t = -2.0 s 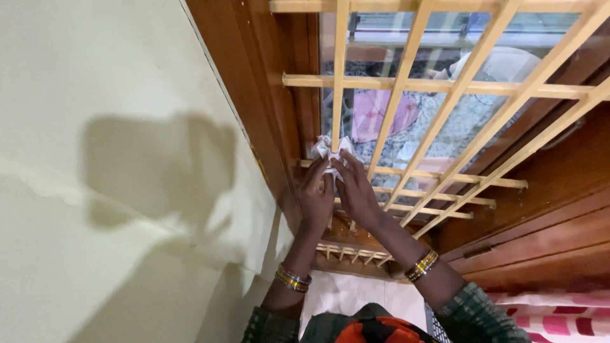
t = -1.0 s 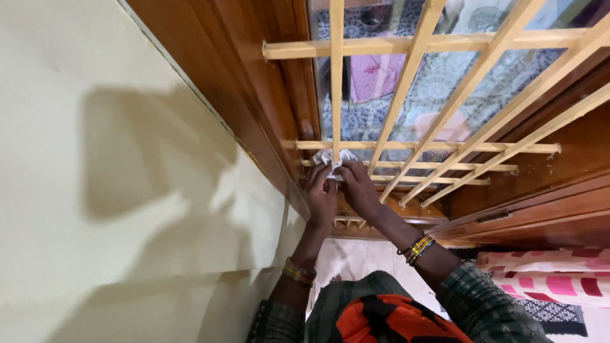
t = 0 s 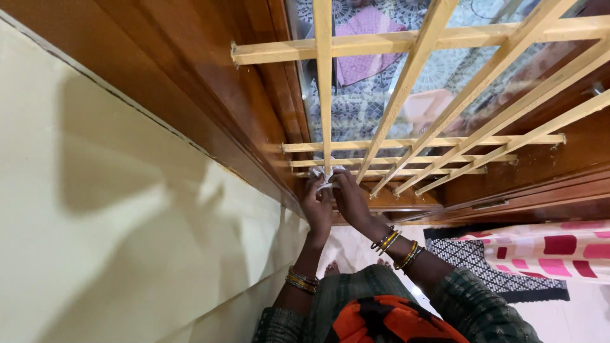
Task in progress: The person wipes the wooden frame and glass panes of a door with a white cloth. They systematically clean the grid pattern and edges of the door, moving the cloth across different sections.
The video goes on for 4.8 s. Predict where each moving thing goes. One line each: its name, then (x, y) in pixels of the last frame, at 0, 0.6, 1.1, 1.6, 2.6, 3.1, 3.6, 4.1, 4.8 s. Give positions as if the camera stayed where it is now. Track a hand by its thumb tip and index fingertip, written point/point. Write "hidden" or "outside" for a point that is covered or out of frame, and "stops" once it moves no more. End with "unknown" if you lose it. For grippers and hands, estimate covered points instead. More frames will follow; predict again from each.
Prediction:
white cloth: (326, 176) (328, 187) (325, 190) (329, 197) (335, 200) (320, 191) (316, 180) (318, 180) (350, 178)
left hand: (325, 188)/(324, 177) (325, 198)/(323, 187) (326, 198)/(320, 188) (324, 200)/(323, 190) (330, 207)/(328, 197) (316, 210)/(313, 196) (313, 193)/(308, 181) (314, 187)/(308, 173) (348, 193)/(346, 175)
right hand: (336, 191)/(333, 179) (335, 207)/(332, 186) (334, 199)/(333, 190) (329, 206)/(330, 193) (325, 213)/(325, 191) (328, 216)/(321, 194) (318, 205)/(310, 181) (320, 197)/(307, 175) (353, 205)/(344, 178)

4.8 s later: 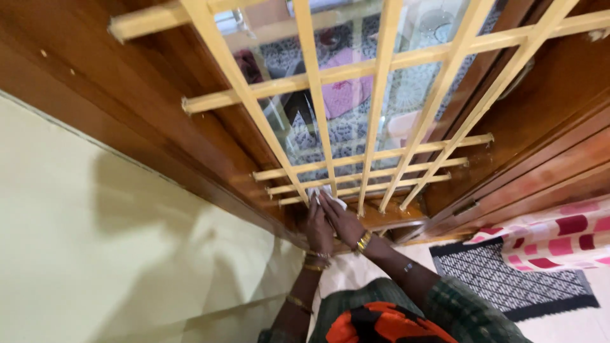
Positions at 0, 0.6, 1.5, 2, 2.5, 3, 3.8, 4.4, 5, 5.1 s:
white cloth: (326, 195) (354, 190) (384, 191) (419, 186) (444, 190) (443, 187) (467, 171) (464, 172) (433, 171) (429, 188)
left hand: (326, 210)/(322, 194) (355, 217)/(351, 194) (375, 213)/(378, 194) (401, 211)/(409, 189) (427, 213)/(440, 197) (428, 209)/(433, 199) (460, 195)/(469, 182) (453, 197)/(460, 182) (418, 194)/(423, 180) (412, 204)/(423, 188)
right hand: (332, 221)/(320, 196) (358, 214)/(350, 190) (396, 212)/(377, 187) (426, 212)/(414, 183) (445, 214)/(443, 188) (439, 216)/(439, 188) (461, 199)/(465, 173) (454, 200)/(457, 176) (423, 197)/(423, 174) (422, 207)/(424, 184)

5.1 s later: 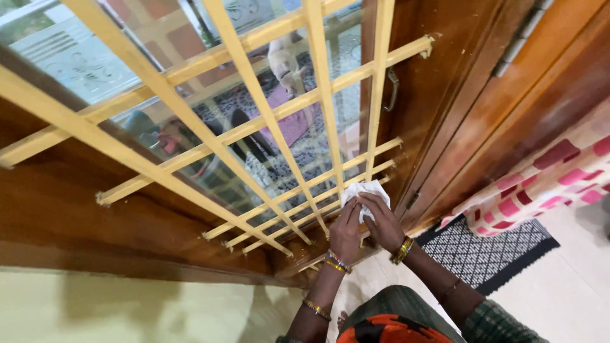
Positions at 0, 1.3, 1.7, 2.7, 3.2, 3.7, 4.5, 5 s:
white cloth: (364, 196) (341, 205) (323, 197) (300, 213) (267, 223) (268, 233) (239, 236) (233, 245)
left hand: (355, 215)/(358, 198) (345, 226)/(344, 214) (333, 221)/(330, 207) (303, 228)/(298, 218) (279, 240)/(268, 228) (278, 253)/(269, 244) (248, 257)/(233, 246) (243, 266)/(234, 256)
right hand: (365, 214)/(358, 194) (353, 219)/(335, 207) (336, 211)/(321, 196) (315, 231)/(297, 217) (289, 242)/(266, 227) (285, 255)/(263, 244) (258, 260)/(234, 243) (247, 262)/(224, 254)

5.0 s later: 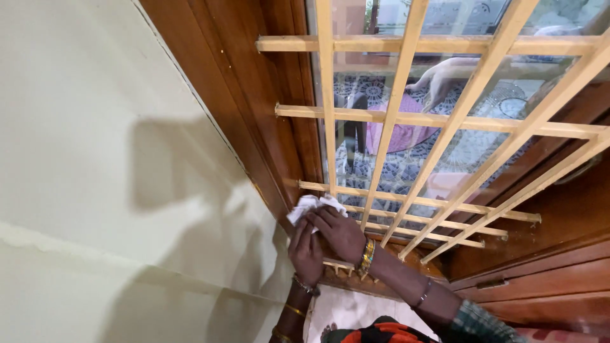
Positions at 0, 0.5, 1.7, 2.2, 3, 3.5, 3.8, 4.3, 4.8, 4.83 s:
white cloth: (315, 207) (313, 178) (348, 193) (355, 188) (392, 197) (392, 201) (393, 204) (397, 208) (421, 205) (422, 205)
left hand: (310, 229)/(308, 216) (318, 196)/(306, 177) (343, 220)/(343, 205) (352, 206)/(351, 189) (384, 221)/(392, 203) (389, 213)/(395, 204) (388, 221)/(394, 214) (392, 232)/(396, 214) (417, 230)/(423, 223) (417, 231)/(424, 223)
right hand: (317, 228)/(306, 209) (313, 202)/(304, 178) (351, 225)/(344, 193) (352, 214)/(346, 187) (393, 219)/(391, 188) (397, 226)/(393, 206) (404, 234)/(400, 219) (404, 236)/(401, 219) (429, 229)/(426, 202) (430, 229)/(427, 205)

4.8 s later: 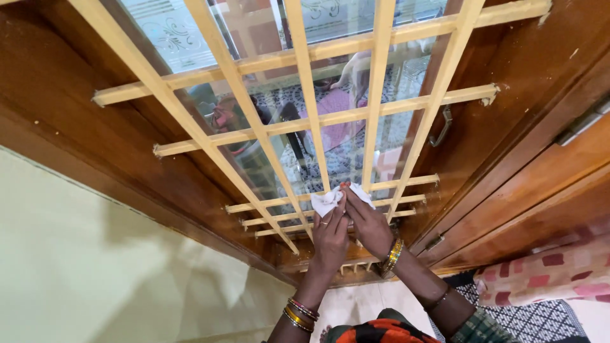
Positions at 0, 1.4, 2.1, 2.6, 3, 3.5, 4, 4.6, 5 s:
white cloth: (340, 197) (387, 193) (382, 190) (425, 185) (428, 189) (424, 184) (462, 93) (459, 88) (438, 120)
left hand: (342, 223)/(345, 214) (386, 217)/(388, 210) (387, 213)/(387, 197) (419, 216)/(429, 198) (421, 213)/(429, 201) (414, 211)/(423, 199) (456, 137)/(472, 121) (445, 130)/(455, 121) (440, 155)/(448, 147)
right hand: (354, 217)/(343, 196) (394, 216)/(388, 197) (388, 214)/(388, 189) (429, 205)/(431, 181) (432, 219)/(430, 185) (431, 218)/(428, 186) (459, 140)/(485, 90) (457, 141)/(467, 98) (450, 160)/(454, 139)

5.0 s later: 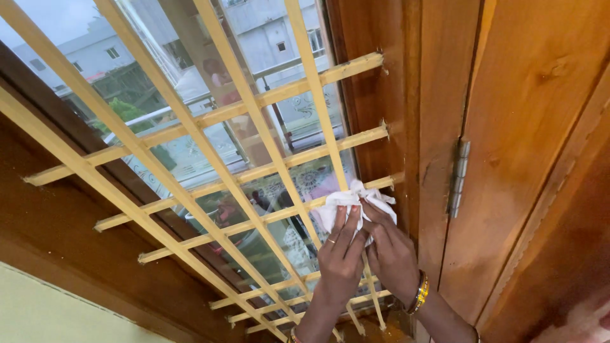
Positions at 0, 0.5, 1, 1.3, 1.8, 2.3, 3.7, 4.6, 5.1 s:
white cloth: (352, 206) (367, 185) (343, 194) (339, 207) (317, 214) (314, 200) (274, 251) (267, 211) (258, 251)
left hand: (359, 233)/(362, 227) (373, 223)/(372, 214) (344, 220)/(342, 216) (341, 237)/(342, 230) (321, 243)/(321, 235) (316, 227)/(315, 233) (280, 287)/(284, 268) (278, 236)/(275, 229) (270, 293)/(274, 275)
right hand: (373, 236)/(365, 219) (371, 226)/(373, 195) (347, 226)/(342, 201) (354, 233)/(342, 219) (331, 243)/(325, 225) (322, 232)/(314, 209) (304, 270)/(285, 262) (285, 238)/(275, 221) (290, 279)/(269, 266)

